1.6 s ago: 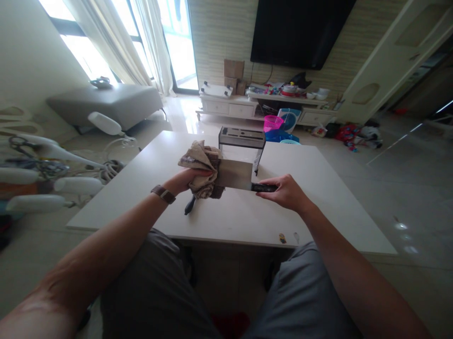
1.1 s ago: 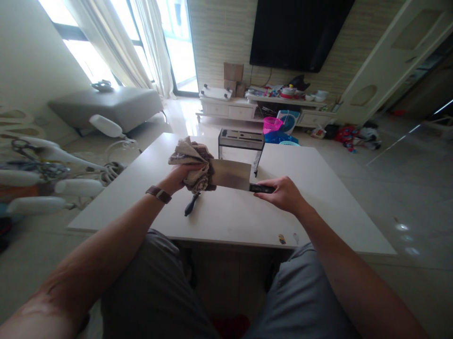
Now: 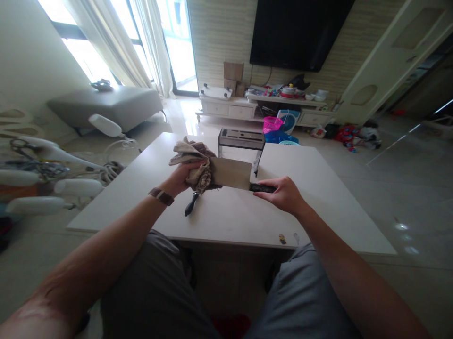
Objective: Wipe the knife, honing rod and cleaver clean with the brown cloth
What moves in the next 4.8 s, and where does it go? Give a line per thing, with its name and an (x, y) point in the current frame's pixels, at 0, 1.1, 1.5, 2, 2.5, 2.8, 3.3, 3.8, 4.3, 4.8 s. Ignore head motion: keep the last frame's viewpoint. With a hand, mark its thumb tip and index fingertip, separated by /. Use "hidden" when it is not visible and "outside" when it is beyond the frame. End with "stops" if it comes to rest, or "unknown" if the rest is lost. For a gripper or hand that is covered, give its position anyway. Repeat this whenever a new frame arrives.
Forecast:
brown patterned cloth: (197, 166) (197, 166) (201, 170) (202, 171) stops
left hand: (205, 164)/(206, 161) (207, 169)/(206, 163) (210, 173)/(210, 168) (213, 175)/(211, 167) (214, 175)/(210, 163) (213, 175)/(210, 167) stops

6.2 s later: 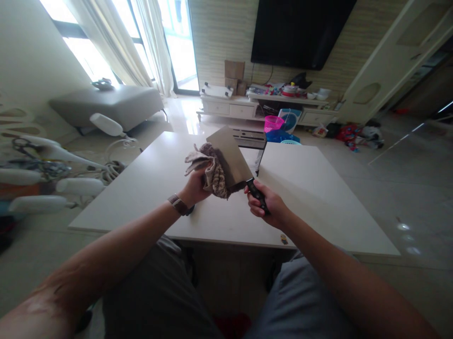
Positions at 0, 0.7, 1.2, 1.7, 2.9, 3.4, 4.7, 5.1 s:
steel cleaver with black handle: (235, 162) (229, 179) (232, 171) (249, 154) (244, 155) (246, 152) (233, 162) (229, 172)
brown patterned cloth: (212, 171) (197, 161) (201, 164) (209, 165) (217, 172) (219, 173) (223, 179) (203, 167)
left hand: (215, 164)/(219, 163) (204, 154)/(206, 152) (206, 158)/(209, 156) (205, 159)/(208, 157) (215, 165)/(217, 165) (218, 166)/(220, 166) (229, 178)/(232, 176) (214, 166)/(215, 163)
right hand: (252, 179)/(247, 192) (242, 189)/(242, 199) (248, 185)/(248, 195) (263, 172)/(260, 182) (259, 174)/(258, 184) (260, 173)/(258, 183) (243, 187)/(243, 195) (242, 188)/(243, 197)

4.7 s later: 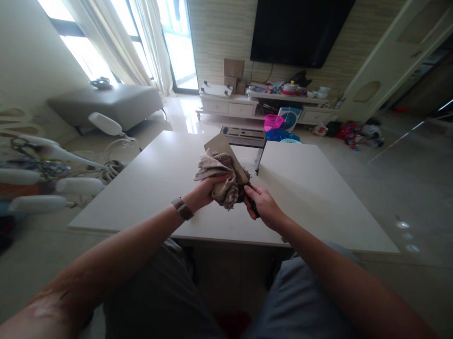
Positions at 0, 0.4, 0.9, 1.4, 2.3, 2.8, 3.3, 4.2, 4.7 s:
steel cleaver with black handle: (232, 160) (228, 171) (230, 176) (230, 183) (231, 182) (232, 170) (229, 172) (230, 171) (236, 164)
brown patterned cloth: (222, 178) (203, 166) (190, 158) (197, 164) (198, 166) (194, 161) (199, 163) (205, 167) (216, 175)
left hand: (229, 176)/(232, 175) (214, 165)/(215, 161) (199, 157)/(201, 152) (206, 167)/(208, 162) (205, 168)/(207, 163) (202, 158)/(203, 154) (208, 159)/(208, 156) (214, 161)/(216, 160) (223, 170)/(226, 169)

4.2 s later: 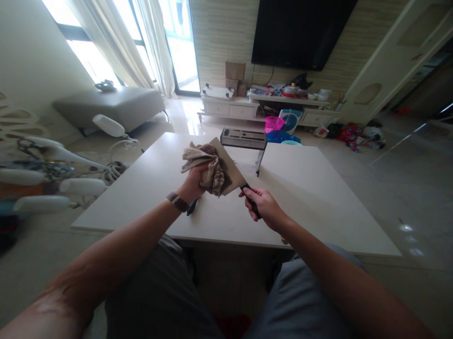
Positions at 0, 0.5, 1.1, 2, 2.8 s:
steel cleaver with black handle: (230, 172) (236, 165) (239, 163) (237, 168) (235, 173)
brown patterned cloth: (206, 168) (216, 176) (222, 182) (217, 178) (216, 176)
left hand: (214, 163)/(216, 161) (224, 172)/(226, 170) (232, 183)/(231, 176) (226, 178)/(225, 171) (224, 174)/(226, 173)

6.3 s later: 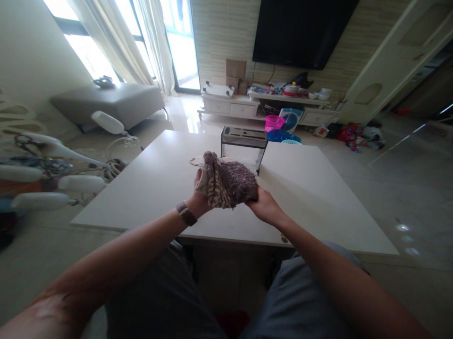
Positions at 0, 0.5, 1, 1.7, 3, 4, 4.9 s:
steel cleaver with black handle: hidden (249, 205) (229, 183) (229, 175) (267, 158) (253, 163) (256, 161)
brown patterned cloth: (226, 182) (226, 181) (267, 167) (253, 182) (271, 176) (281, 165) (263, 180)
left hand: (209, 160)/(226, 161) (209, 160)/(228, 162) (213, 162)/(226, 168) (229, 177)/(227, 168) (245, 207)/(240, 201) (241, 194)/(227, 198) (248, 201)/(232, 204)
right hand: (242, 200)/(242, 191) (242, 191)/(242, 182) (295, 164)/(288, 157) (259, 176)/(254, 170) (268, 169)/(271, 166) (273, 158)/(273, 155) (254, 181)/(259, 171)

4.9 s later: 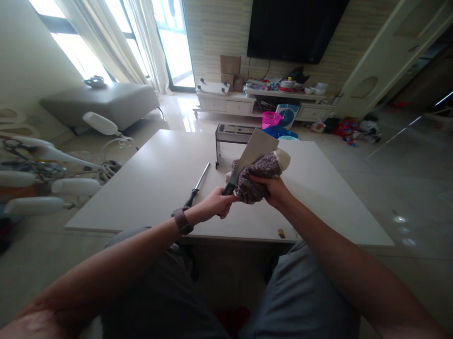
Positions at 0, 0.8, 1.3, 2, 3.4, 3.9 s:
steel cleaver with black handle: (251, 157) (244, 156) (248, 161) (257, 173) (237, 193) (236, 195)
brown patterned cloth: (258, 176) (252, 180) (277, 165) (297, 156) (270, 171) (267, 175)
left hand: (243, 198)/(227, 202) (239, 201)/(226, 200) (236, 194)/(225, 195) (241, 200)/(229, 200) (217, 206)/(204, 202) (216, 206)/(207, 202)
right hand: (249, 177)/(254, 168) (240, 186)/(245, 175) (264, 167)/(267, 158) (285, 155)/(289, 150) (264, 181)/(262, 161) (263, 185)/(260, 170)

